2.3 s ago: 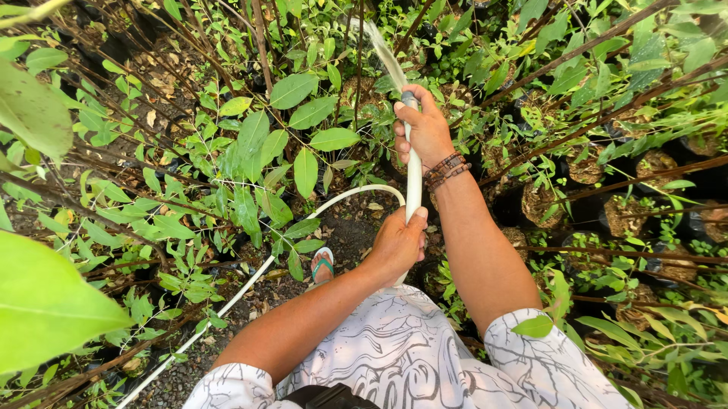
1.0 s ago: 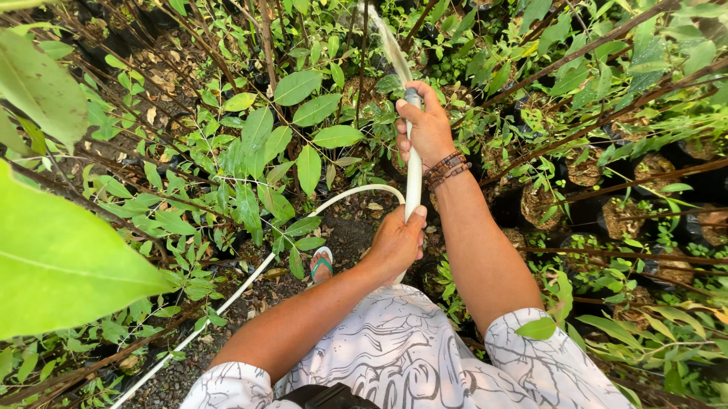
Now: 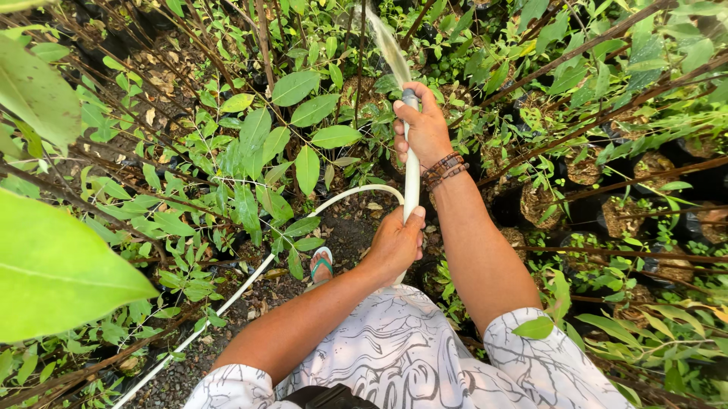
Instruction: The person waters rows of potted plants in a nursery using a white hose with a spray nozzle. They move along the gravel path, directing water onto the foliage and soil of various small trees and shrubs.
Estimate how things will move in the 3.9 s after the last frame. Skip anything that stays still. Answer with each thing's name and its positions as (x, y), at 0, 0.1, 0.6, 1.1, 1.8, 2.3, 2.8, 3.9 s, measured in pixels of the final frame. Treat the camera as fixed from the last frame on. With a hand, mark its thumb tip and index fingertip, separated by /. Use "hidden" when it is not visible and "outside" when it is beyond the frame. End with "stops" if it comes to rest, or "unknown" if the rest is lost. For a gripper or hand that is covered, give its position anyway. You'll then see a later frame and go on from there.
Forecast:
white hose with gray nozzle: (412, 184) (412, 184) (411, 185) (406, 185) (374, 184) (375, 187) (358, 189) (352, 186)
left hand: (421, 209)/(423, 226) (421, 209)/(423, 226) (421, 210)/(422, 226) (418, 211)/(419, 226) (387, 207)/(394, 221) (388, 211)/(395, 223) (371, 210)/(380, 226) (365, 208)/(373, 224)
right hand: (396, 105)/(402, 89) (396, 105)/(401, 89) (394, 106)/(399, 91) (381, 105)/(385, 86) (345, 107)/(350, 85) (345, 109)/(351, 89) (324, 113)/(330, 91) (318, 108)/(324, 86)

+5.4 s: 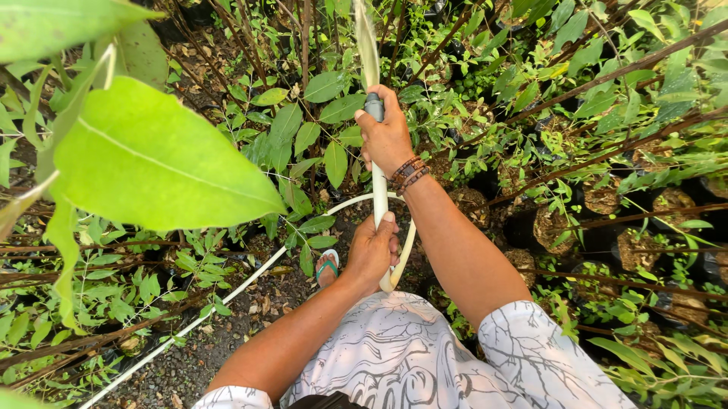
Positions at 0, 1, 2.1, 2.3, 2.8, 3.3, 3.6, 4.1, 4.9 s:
white hose with gray nozzle: (380, 192) (381, 194) (406, 198) (408, 197) (395, 198) (400, 197) stops
left hand: (389, 214)/(395, 232) (392, 215)/(397, 234) (422, 220)/(426, 234) (423, 219)/(427, 234) (410, 218)/(416, 235) (416, 218)/(421, 234) stops
right hand: (358, 114)/(366, 92) (356, 117)/(363, 94) (369, 128)/(370, 108) (371, 126)/(373, 107) (360, 128)/(363, 109) (365, 126)/(367, 106) stops

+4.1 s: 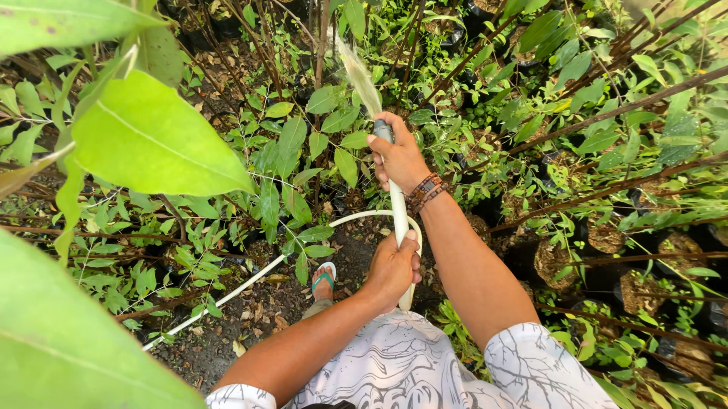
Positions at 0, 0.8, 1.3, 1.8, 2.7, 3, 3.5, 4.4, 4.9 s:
right hand: (369, 140)/(373, 121) (371, 140)/(374, 121) (371, 142)/(375, 122) (372, 142)/(375, 124) (370, 140)/(373, 122) (368, 140)/(373, 122) (369, 140)/(372, 122) (379, 154)/(382, 139) (372, 154)/(378, 140)

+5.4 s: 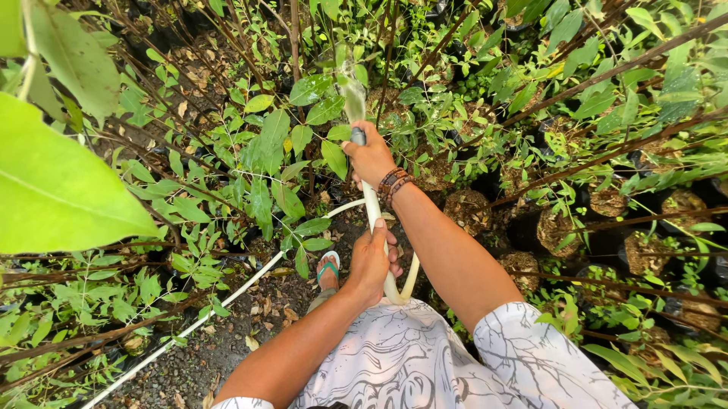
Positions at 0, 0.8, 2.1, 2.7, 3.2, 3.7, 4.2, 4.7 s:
left hand: (379, 222)/(391, 242) (382, 219)/(393, 240) (387, 218)/(399, 239) (389, 218)/(400, 239) (391, 219)/(402, 239) stops
right hand: (345, 144)/(351, 130) (346, 143)/(352, 128) (352, 142)/(357, 126) (353, 144)/(358, 128) (356, 141)/(361, 126) (344, 142)/(345, 116) stops

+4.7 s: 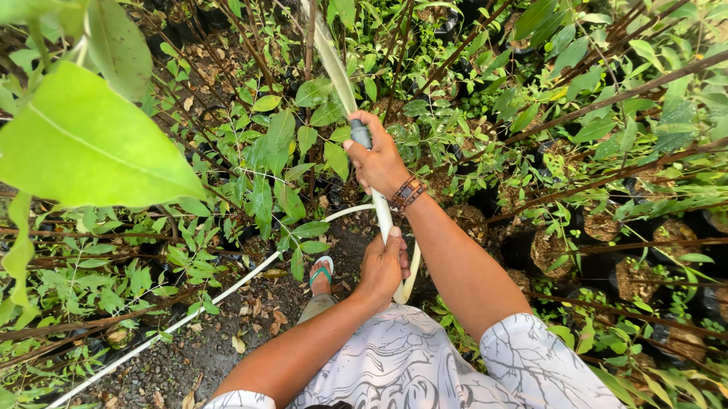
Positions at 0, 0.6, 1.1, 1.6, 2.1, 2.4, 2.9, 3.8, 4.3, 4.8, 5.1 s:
right hand: (347, 145)/(349, 120) (350, 145)/(352, 119) (349, 145)/(351, 119) (350, 144)/(351, 119) (350, 146)/(351, 120) (349, 147)/(350, 121) (349, 147)/(350, 120) (349, 146)/(350, 121) (348, 148)/(348, 122) (346, 149)/(348, 123) (362, 147)/(370, 119)

